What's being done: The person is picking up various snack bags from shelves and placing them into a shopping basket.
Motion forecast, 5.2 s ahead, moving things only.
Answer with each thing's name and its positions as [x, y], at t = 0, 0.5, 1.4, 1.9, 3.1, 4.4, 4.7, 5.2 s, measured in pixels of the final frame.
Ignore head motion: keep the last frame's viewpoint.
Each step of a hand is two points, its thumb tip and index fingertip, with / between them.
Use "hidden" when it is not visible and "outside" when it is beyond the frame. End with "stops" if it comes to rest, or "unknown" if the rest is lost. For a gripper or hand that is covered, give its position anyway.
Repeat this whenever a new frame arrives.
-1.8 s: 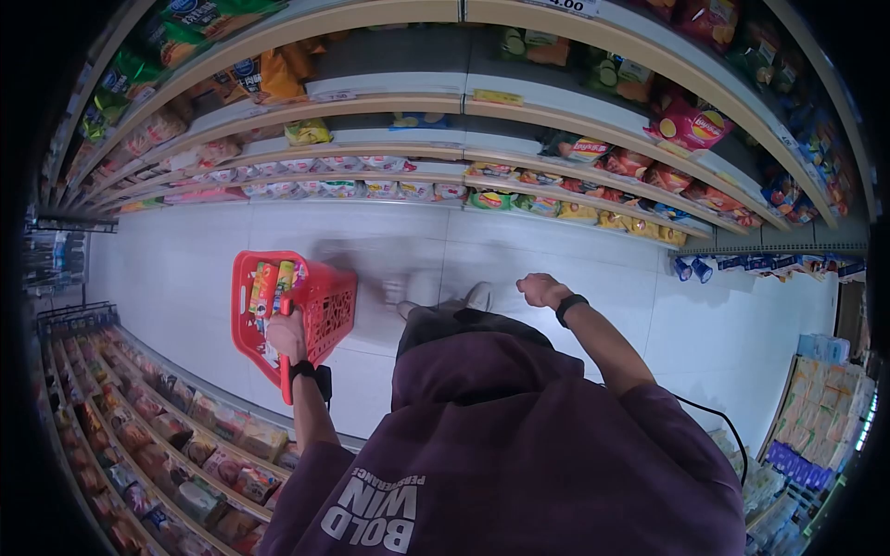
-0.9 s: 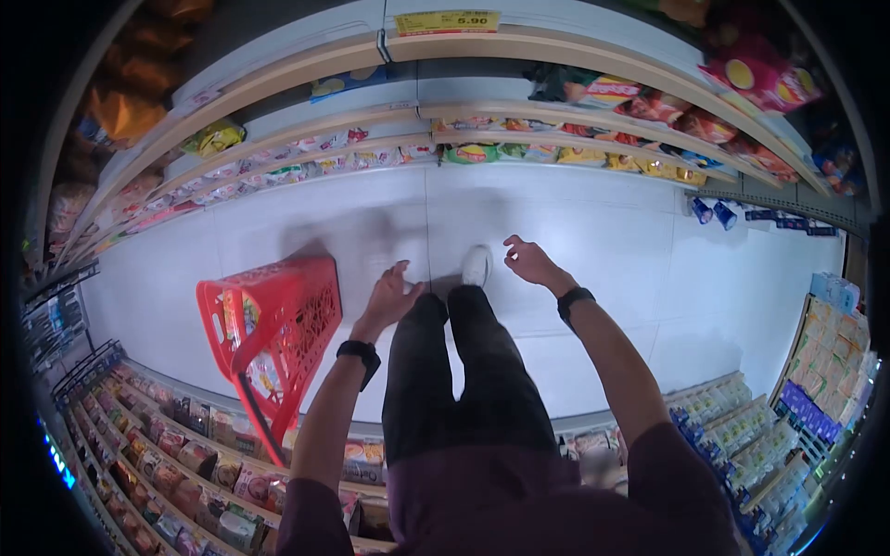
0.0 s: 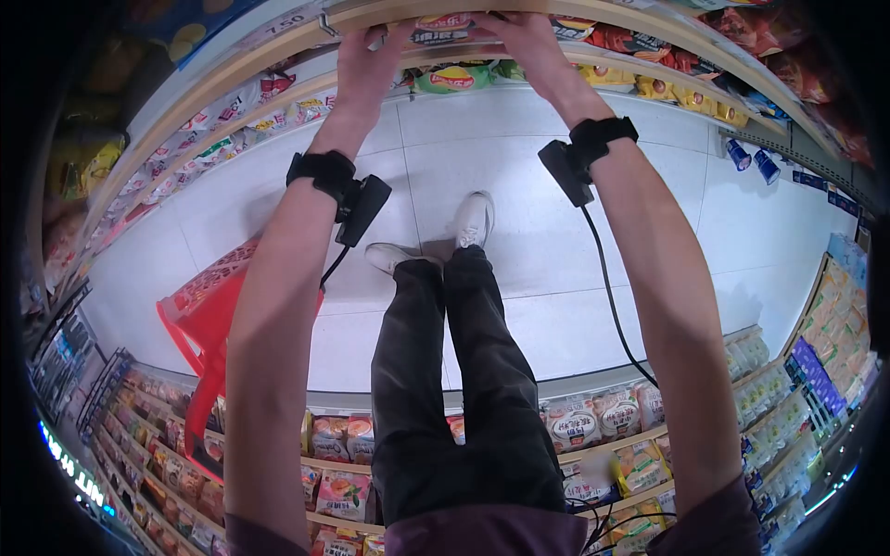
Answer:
yellow and black Lay's chip bag: [442, 26] [441, 57] [449, 409] outside hidden hidden hidden hidden
left hand: [414, 25]/[395, 14] [403, 81]/[380, 69] [356, 491]/[332, 476] outside unknown
right hand: [476, 13]/[474, 7] [468, 88]/[486, 63] [514, 501]/[553, 441] unknown

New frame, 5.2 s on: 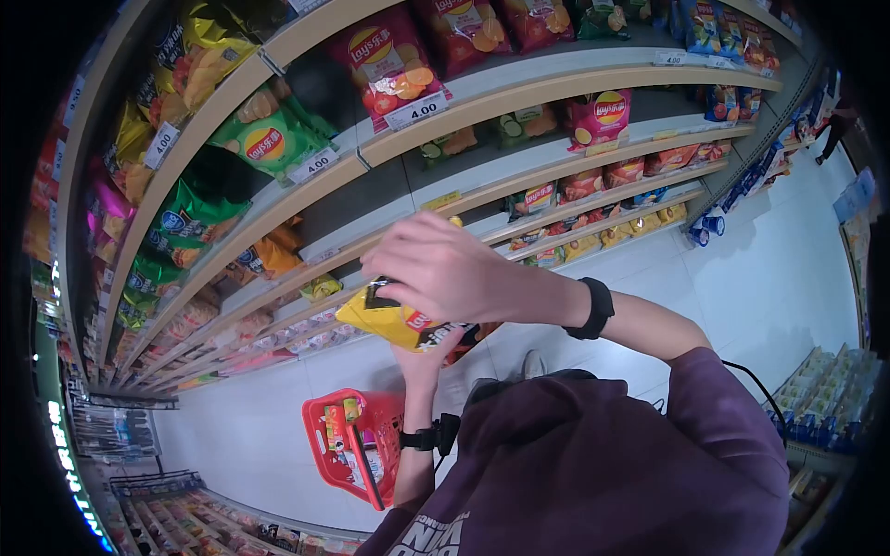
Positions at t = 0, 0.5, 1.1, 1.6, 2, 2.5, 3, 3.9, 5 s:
yellow and black Lay's chip bag: [414, 309] [371, 294] [413, 275] [422, 290] [439, 306] [435, 301] [435, 287] [441, 278] [450, 230]
left hand: [456, 330]/[414, 304] [371, 316]/[375, 300] [339, 325]/[351, 296] [337, 301]/[345, 290] [347, 292]/[352, 293] [349, 299]/[351, 301] [350, 289]/[351, 292] [411, 292]/[357, 273] [470, 311]/[456, 278]
right hand: [388, 297]/[382, 274] [453, 281]/[452, 272] [458, 265]/[459, 227] [455, 253]/[454, 238] [478, 245]/[477, 245] [495, 241]/[493, 246] [517, 234]/[517, 233] [465, 308]/[471, 264] [453, 282]/[467, 223]

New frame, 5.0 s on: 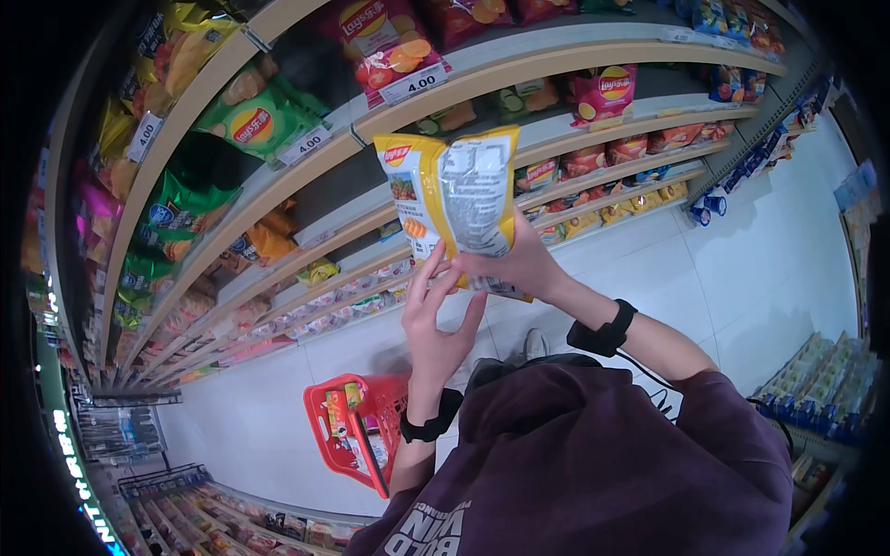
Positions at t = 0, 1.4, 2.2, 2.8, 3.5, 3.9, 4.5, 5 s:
yellow and black Lay's chip bag: [453, 208] [464, 241] [444, 273] [406, 244] [425, 275] [395, 327] [332, 501] [306, 527]
left hand: [476, 294]/[461, 259] [475, 294]/[451, 262] [410, 277]/[435, 273] [417, 288]/[392, 266] [436, 314]/[401, 287] [408, 361]/[391, 338] [359, 523]/[331, 501] [335, 539]/[316, 531]
right hand: [458, 264]/[471, 200] [501, 219]/[469, 228] [482, 265]/[449, 234] [510, 267]/[460, 245] [465, 282]/[459, 264] [427, 348]/[423, 299] [369, 517]/[336, 475] outside/[325, 522]

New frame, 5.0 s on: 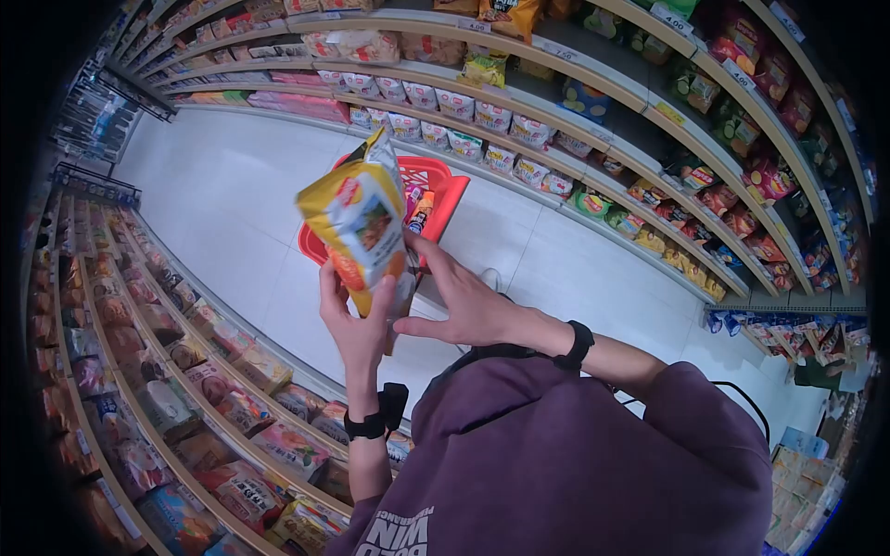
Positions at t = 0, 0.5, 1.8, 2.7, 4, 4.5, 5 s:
yellow and black Lay's chip bag: [360, 227] [333, 215] [383, 197] [398, 207] stops
left hand: [388, 275]/[354, 248] [321, 245]/[296, 232] [364, 200]/[366, 194] [391, 175]/[393, 180] [389, 178]/[389, 186] [388, 181]/[387, 186] [389, 195]/[381, 203]
right hand: [402, 325]/[408, 236] [341, 232]/[350, 206] [381, 206]/[394, 209] [433, 184]/[431, 193] [424, 189]/[420, 200] [428, 192]/[425, 200] [415, 200]/[423, 215]

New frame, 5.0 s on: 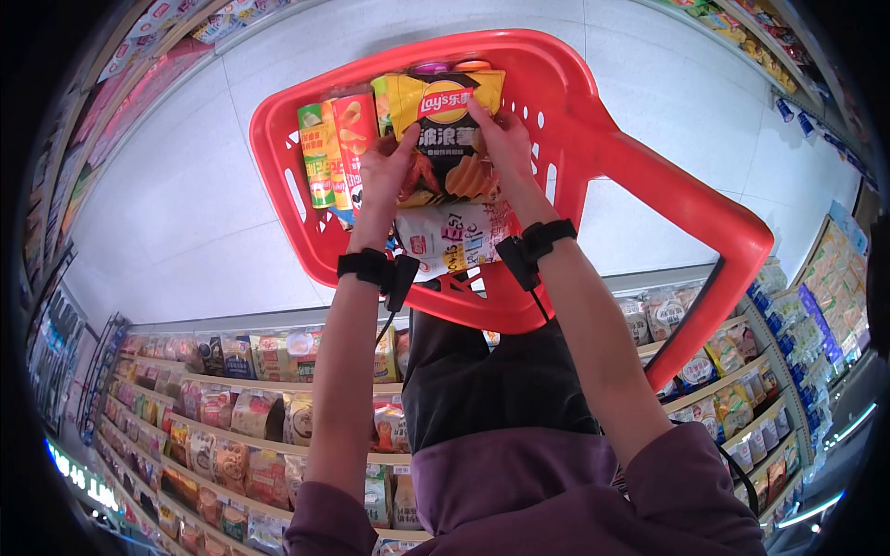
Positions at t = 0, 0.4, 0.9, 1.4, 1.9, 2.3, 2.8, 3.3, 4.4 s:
left hand: [417, 128]/[400, 141] [425, 126]/[418, 139] [414, 149]/[405, 162] [415, 154]/[415, 164] [398, 195]/[394, 188] [398, 193]/[390, 188] [396, 152]/[394, 162] [394, 146]/[392, 157] [380, 80]/[373, 87]
right hand: [473, 107]/[489, 116] [471, 103]/[472, 107] [477, 123]/[491, 134] [488, 128]/[489, 141] [499, 188]/[497, 189] [501, 185]/[497, 185] [489, 138]/[489, 146] [495, 126]/[497, 134] [485, 66]/[483, 73]

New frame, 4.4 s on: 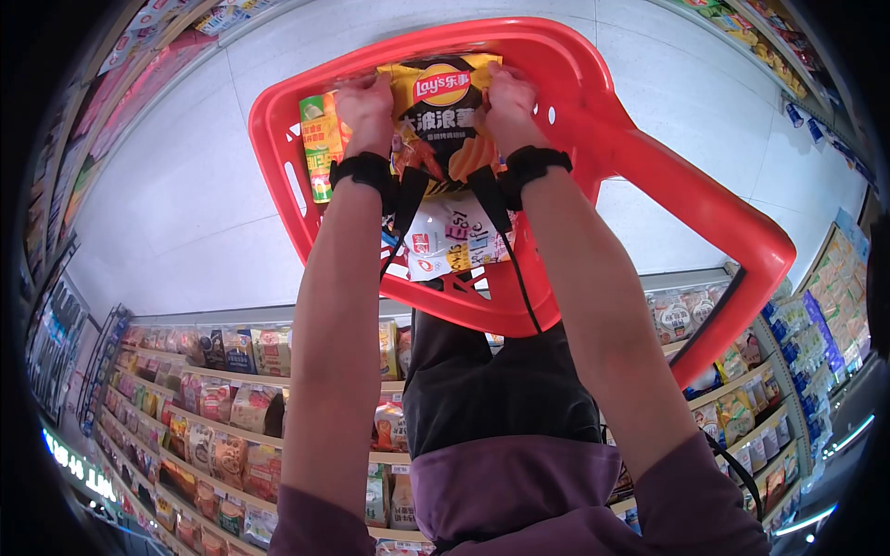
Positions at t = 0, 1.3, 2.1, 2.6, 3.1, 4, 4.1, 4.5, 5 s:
red wheeled shopping basket: [438, 174] [438, 174] [438, 174] [438, 174] [427, 162] [367, 158] [356, 163] [282, 134] [252, 139]
yellow and black Lay's chip bag: [441, 121] [440, 126] [395, 201] stops
left hand: [384, 71]/[377, 79] [447, 151]/[438, 109] [442, 266]/[439, 229] [338, 325]/[336, 315] [339, 327]/[337, 315] [329, 331]/[328, 319] [335, 336]/[332, 321] [313, 340]/[312, 323] [394, 451]/[362, 412]
right hand: [493, 58]/[491, 66] [450, 123]/[467, 85] [438, 220]/[446, 148] [682, 351]/[764, 362] [681, 315]/[721, 294] [602, 346]/[652, 331] [583, 349]/[634, 333] [388, 297]/[450, 274] [329, 241]/[515, 80]

